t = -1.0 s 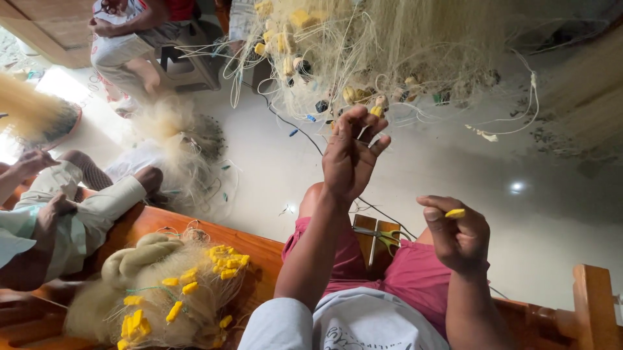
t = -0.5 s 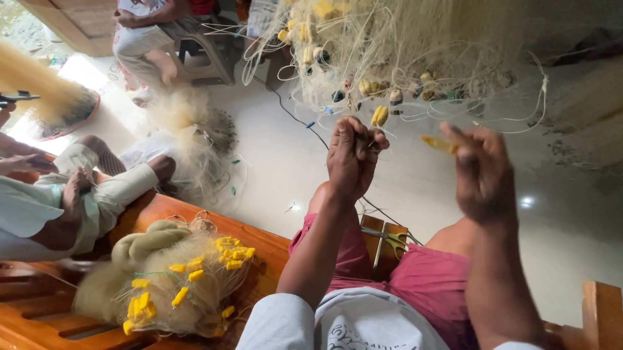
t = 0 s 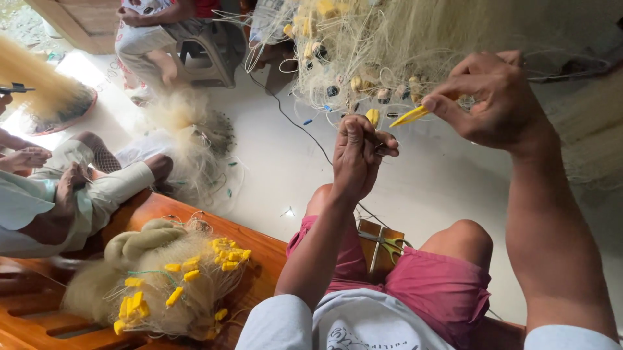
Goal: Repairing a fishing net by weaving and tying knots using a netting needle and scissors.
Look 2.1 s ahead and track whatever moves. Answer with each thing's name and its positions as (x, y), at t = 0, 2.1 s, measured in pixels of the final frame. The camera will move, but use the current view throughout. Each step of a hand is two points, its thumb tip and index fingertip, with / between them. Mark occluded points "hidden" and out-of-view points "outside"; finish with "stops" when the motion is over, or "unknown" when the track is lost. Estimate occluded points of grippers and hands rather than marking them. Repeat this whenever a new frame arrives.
yellow netting needle: (417, 113) (569, 268)
left hand: (349, 125)/(368, 129) (387, 117)/(366, 115)
right hand: (428, 104)/(432, 101) (555, 274)/(533, 279)

